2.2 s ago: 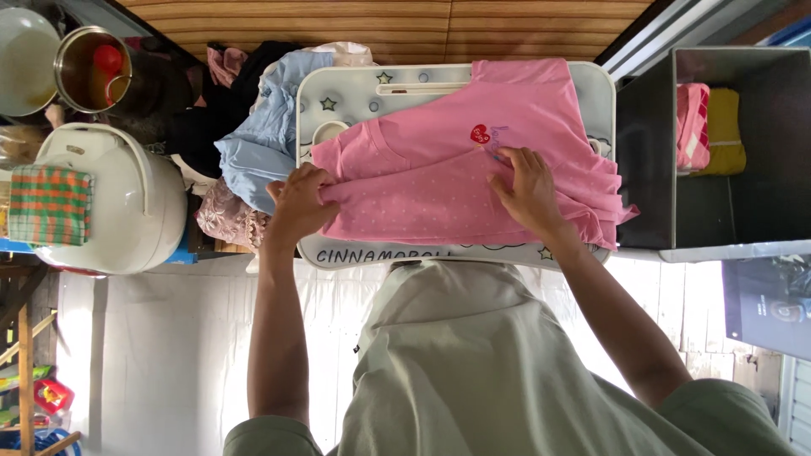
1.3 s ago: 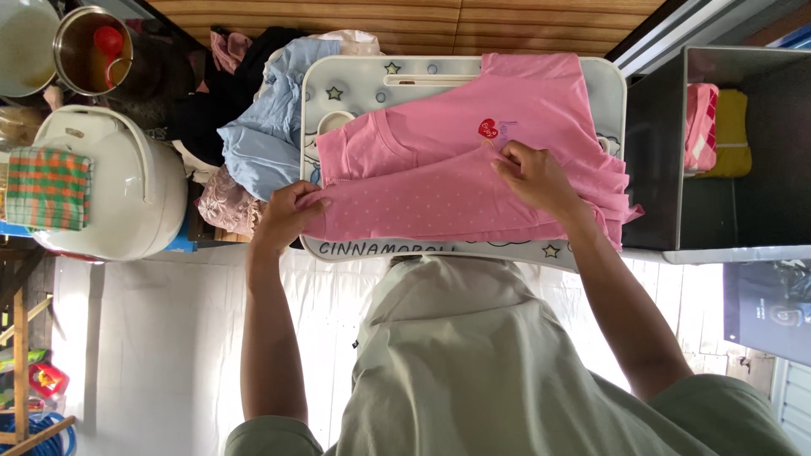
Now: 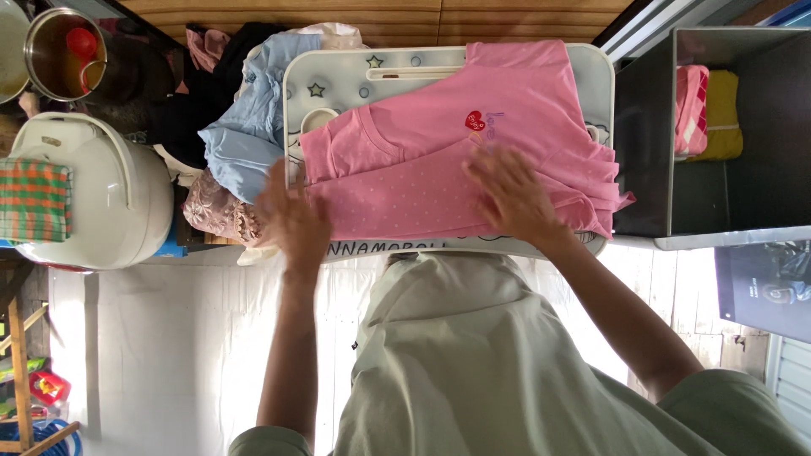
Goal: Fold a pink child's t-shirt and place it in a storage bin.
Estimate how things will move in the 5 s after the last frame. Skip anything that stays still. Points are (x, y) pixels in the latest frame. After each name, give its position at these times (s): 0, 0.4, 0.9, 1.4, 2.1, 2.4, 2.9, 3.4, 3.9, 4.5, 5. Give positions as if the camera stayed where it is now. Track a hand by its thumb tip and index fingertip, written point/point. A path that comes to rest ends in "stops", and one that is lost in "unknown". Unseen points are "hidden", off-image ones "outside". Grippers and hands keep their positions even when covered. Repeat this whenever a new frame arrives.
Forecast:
pink child's long-sleeved t-shirt: (463, 155) (464, 154) (462, 160) (468, 163) (470, 181) (467, 187) (454, 196) (452, 196) (464, 190) (453, 191) (450, 190)
left hand: (315, 191)/(298, 167) (376, 184)/(362, 151) (327, 145)/(328, 124) (323, 139)/(325, 128) (313, 186)/(317, 178) (312, 194)/(314, 189) (317, 201)/(316, 198) (385, 186)/(388, 153) (436, 233)/(440, 215) (369, 205)/(370, 201) (366, 202)/(369, 197)
right hand: (470, 199)/(467, 162) (470, 205)/(471, 162) (548, 48)/(557, 35) (547, 45)/(536, 25) (593, 140)/(579, 90) (605, 162)/(602, 130) (592, 199)/(590, 168) (572, 242)/(543, 205) (534, 242)/(509, 193) (574, 152)/(555, 131) (570, 154)/(556, 142)

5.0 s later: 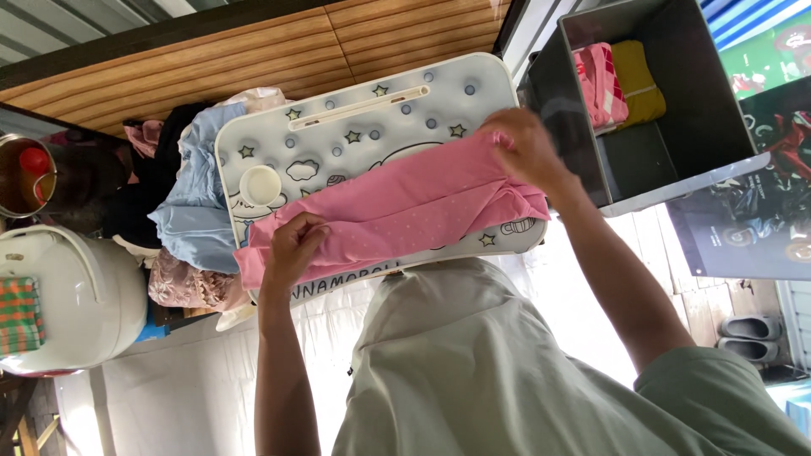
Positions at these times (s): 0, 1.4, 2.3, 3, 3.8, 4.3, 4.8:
pink child's long-sleeved t-shirt: (399, 203) (397, 210) (380, 216) (390, 209) (405, 205) (400, 203) (393, 204)
left hand: (326, 233)/(328, 227) (265, 237)/(259, 226) (250, 227)/(256, 218) (253, 237)/(257, 225) (306, 204)/(299, 205) (337, 200)/(332, 191) (293, 218)/(280, 204)
right hand: (498, 142)/(482, 135) (434, 201)/(441, 193) (431, 231)/(416, 203) (464, 139)/(461, 130) (476, 136)/(481, 133) (383, 215)/(363, 187) (382, 216)/(369, 175)

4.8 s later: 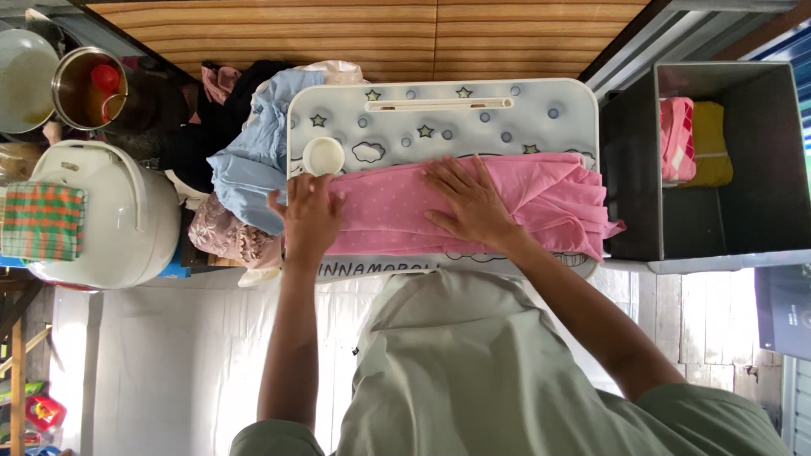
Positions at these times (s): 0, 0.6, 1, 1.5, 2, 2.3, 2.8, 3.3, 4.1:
pink child's long-sleeved t-shirt: (441, 206) (440, 208) (444, 208) (436, 206) (432, 205) (426, 203) (423, 203) (426, 201) (437, 205)
left hand: (340, 198)/(330, 181) (321, 198)/(309, 191) (311, 196)/(304, 180) (296, 193)/(289, 179) (290, 205)/(285, 192) (278, 215)/(277, 201) (260, 222)/(261, 212) (308, 209)/(303, 186) (319, 197)/(298, 172)
right hand: (428, 215)/(425, 172) (506, 166)/(514, 159) (524, 164)/(536, 163) (523, 161)/(534, 154) (378, 241)/(371, 196) (343, 236)/(331, 198) (329, 205)/(317, 180) (329, 174)/(343, 184) (437, 190)/(434, 176)

